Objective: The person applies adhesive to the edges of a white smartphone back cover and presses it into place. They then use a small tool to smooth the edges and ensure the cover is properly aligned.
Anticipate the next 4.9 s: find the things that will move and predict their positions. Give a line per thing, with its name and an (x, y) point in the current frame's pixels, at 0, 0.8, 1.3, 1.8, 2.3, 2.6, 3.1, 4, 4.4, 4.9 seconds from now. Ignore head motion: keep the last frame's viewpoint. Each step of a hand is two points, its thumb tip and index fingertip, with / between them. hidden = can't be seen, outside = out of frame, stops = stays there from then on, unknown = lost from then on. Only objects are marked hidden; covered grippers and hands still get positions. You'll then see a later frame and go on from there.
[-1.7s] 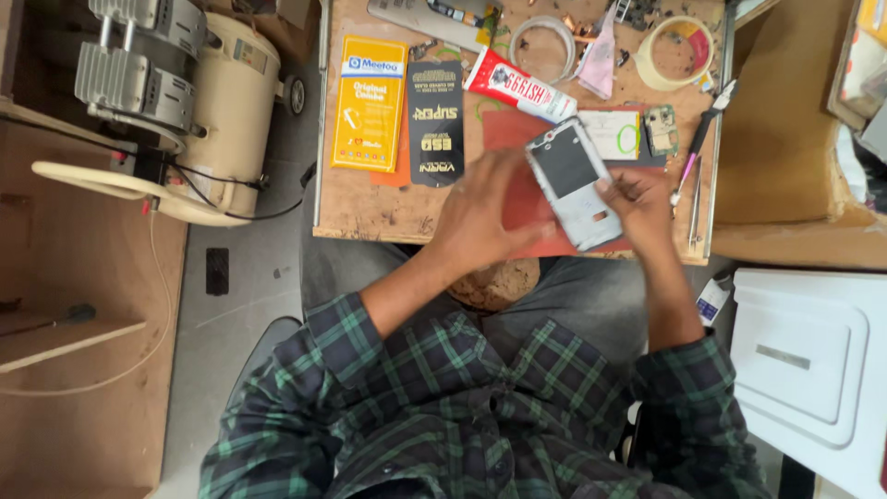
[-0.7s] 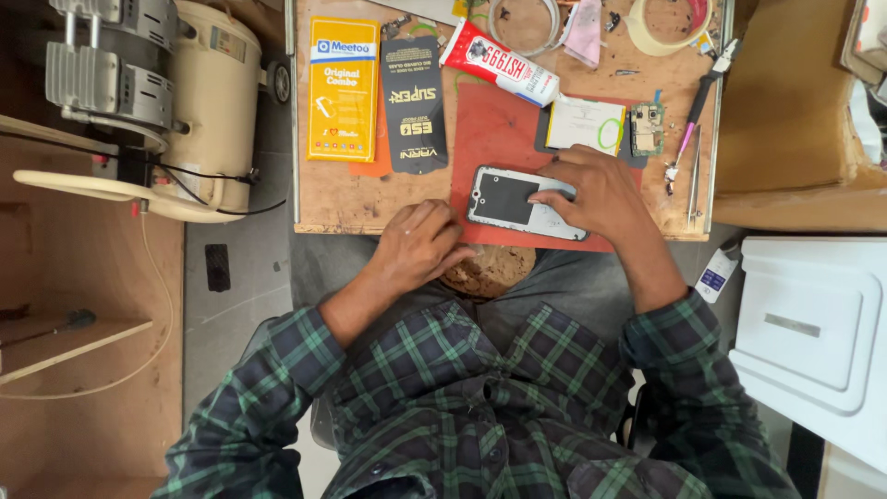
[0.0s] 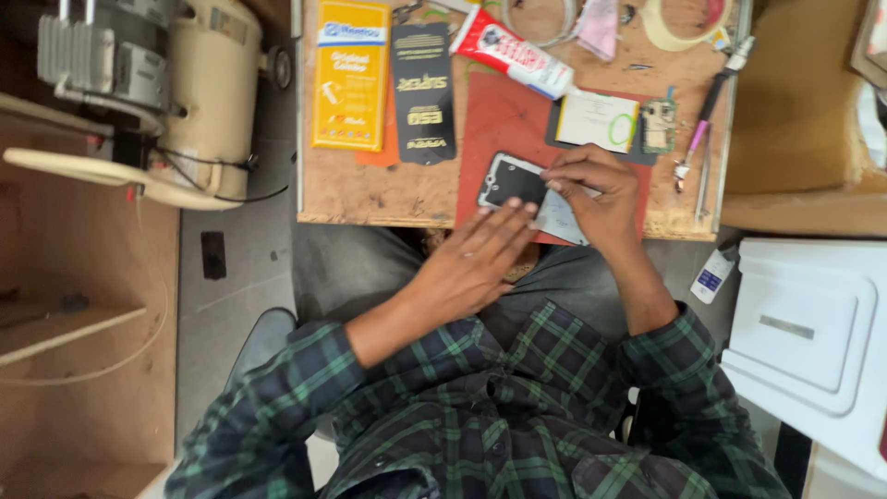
white smartphone frame with black panel: (538, 200) (563, 196) (559, 196) stops
small thin metal tool: (546, 177) (511, 187) (503, 198) (502, 195) (507, 185) (501, 196) (506, 186) hidden hidden hidden
left hand: (505, 283)/(531, 220) (531, 290)/(548, 226) (530, 290)/(542, 226) (522, 296)/(544, 227) stops
right hand: (547, 182)/(547, 173) (517, 190)/(518, 183) (509, 202)/(509, 196) (507, 195)/(511, 190) (512, 189)/(512, 182) (510, 193)/(509, 186) (512, 187)/(511, 180) (524, 194)/(506, 197) (518, 187)/(511, 186) (519, 188)/(510, 187)

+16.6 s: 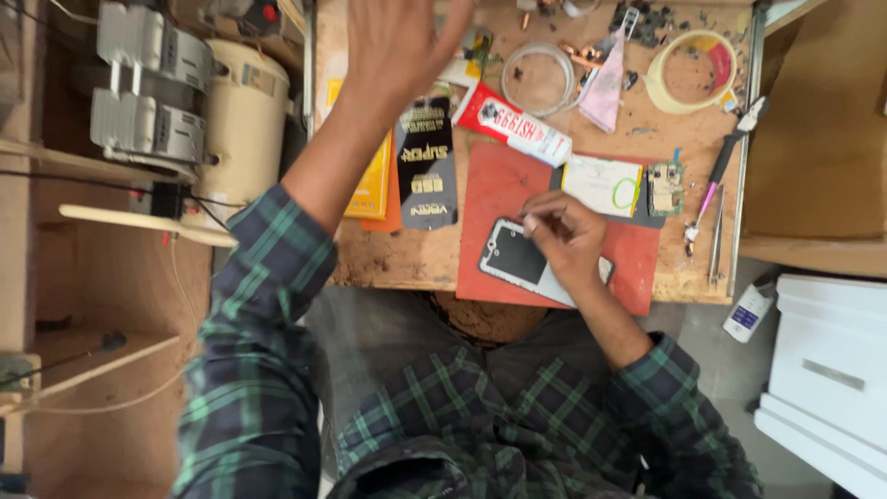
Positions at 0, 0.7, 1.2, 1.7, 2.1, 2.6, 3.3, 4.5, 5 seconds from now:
white smartphone frame with black panel: (543, 263) (562, 252) (563, 252) (564, 253) stops
small thin metal tool: (525, 218) (520, 216) (517, 218) hidden hidden hidden (518, 228) (518, 230) (514, 240)
left hand: (462, 9)/outside (514, 341)/(544, 275) (518, 341)/(547, 274) (519, 347)/(545, 273) stops
right hand: (529, 217)/(530, 212) (523, 220)/(524, 213) (523, 220)/(522, 214) (534, 219)/(517, 214) (524, 236)/(511, 232) (531, 231)/(513, 231) (526, 231)/(525, 225) (523, 234)/(522, 225) (521, 244)/(519, 236)

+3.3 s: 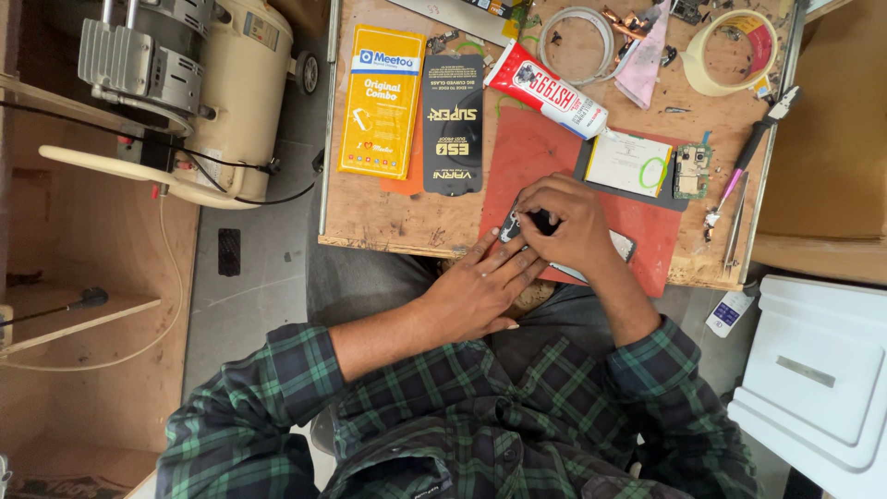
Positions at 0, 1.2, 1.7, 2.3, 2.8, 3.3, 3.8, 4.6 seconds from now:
left hand: (508, 331)/(543, 260) (506, 332)/(540, 260) (506, 332)/(541, 263) (506, 331)/(544, 259) (506, 329)/(541, 259) (506, 329)/(541, 260) (506, 329)/(540, 261) (513, 260)/(516, 226)

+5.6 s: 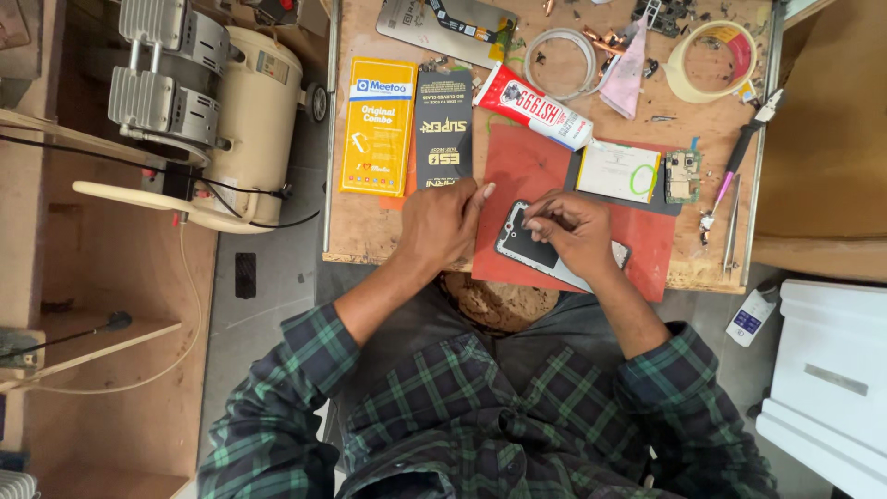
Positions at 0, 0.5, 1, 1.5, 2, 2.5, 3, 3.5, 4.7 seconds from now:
white smartphone frame with black panel: (560, 248) (559, 261) (571, 260) (563, 250) (576, 250) (576, 250) (576, 250) (579, 249) (584, 235)
small thin metal tool: (527, 219) (535, 216) (544, 212) (553, 209) (520, 220) (519, 219) (525, 217) hidden hidden
left hand: (489, 190)/(470, 205) (520, 293)/(528, 210) (527, 301)/(518, 220) (529, 320)/(534, 252) (526, 343)/(546, 264) (530, 342)/(546, 263) (532, 349)/(541, 267) (534, 351)/(541, 273) (537, 334)/(548, 257)
right hand: (532, 222)/(532, 217) (712, 198)/(727, 180) (764, 228)/(764, 217) (551, 218)/(547, 211) (525, 221)/(525, 214) (523, 221)/(524, 215) (526, 219)/(531, 213) (532, 220)/(539, 224) (541, 208)/(548, 206)

